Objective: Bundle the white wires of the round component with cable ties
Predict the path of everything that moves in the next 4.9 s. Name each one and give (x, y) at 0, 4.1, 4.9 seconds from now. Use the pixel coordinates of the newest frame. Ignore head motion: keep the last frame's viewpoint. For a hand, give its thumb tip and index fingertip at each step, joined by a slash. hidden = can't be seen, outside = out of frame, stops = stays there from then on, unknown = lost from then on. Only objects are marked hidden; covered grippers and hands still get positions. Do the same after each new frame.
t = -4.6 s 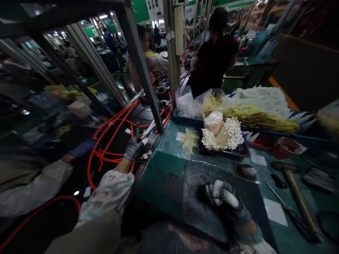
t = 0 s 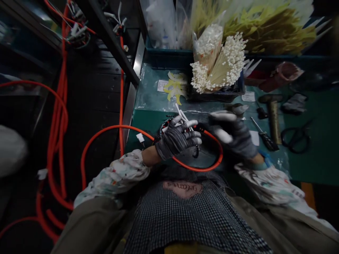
left hand: (192, 140)/(202, 139) (177, 146)/(179, 140) (172, 146)/(181, 144)
right hand: (211, 135)/(205, 122) (206, 123)/(197, 128) (201, 127)/(197, 127)

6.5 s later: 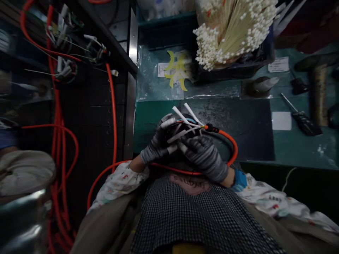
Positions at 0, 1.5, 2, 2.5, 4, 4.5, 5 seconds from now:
round component with white wires and orange cable: (182, 133) (202, 133) (185, 119) (185, 119) stops
white cable tie: hidden hidden hidden (235, 64) (194, 133) (192, 124) (192, 130)
left hand: (176, 147)/(173, 122) (199, 140)/(207, 117) (186, 129)/(180, 100) (183, 137)/(188, 128) (193, 135)/(193, 131) stops

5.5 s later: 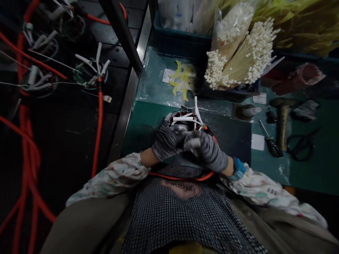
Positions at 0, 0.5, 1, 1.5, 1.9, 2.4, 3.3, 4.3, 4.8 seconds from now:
white cable tie: (195, 135) (199, 132) (203, 128) (200, 123) (196, 118) (199, 116) stops
white cable tie: hidden hidden hidden (211, 150) (196, 149) (192, 147) (186, 144) (187, 143) (185, 140)
left hand: (188, 144)/(188, 139) (170, 139)/(178, 139) (176, 144)/(177, 137) (185, 142)/(179, 137) (186, 145)/(180, 136) (184, 145)/(181, 137) (186, 144)/(188, 135) (184, 143)/(180, 138) (185, 145)/(182, 139)
right hand: (184, 142)/(181, 147) (188, 122)/(188, 110) (207, 90)/(212, 79) (231, 124)/(233, 124) (221, 157)/(226, 159) unknown

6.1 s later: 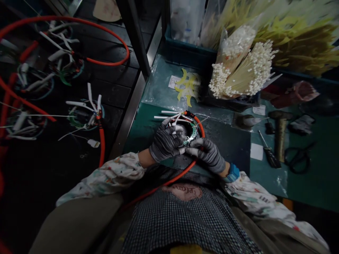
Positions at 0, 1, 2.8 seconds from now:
round component with white wires and orange cable: (184, 131) (183, 131) (205, 138)
white cable tie: (186, 143) (183, 146) (203, 166)
small glue bottle with pointed nozzle: (248, 121) (256, 124) (220, 149)
left hand: (186, 149)/(185, 145) (179, 125)/(179, 115) (212, 130)/(214, 123)
right hand: (188, 151)/(187, 150) (253, 119)/(257, 122) (212, 147)/(216, 143)

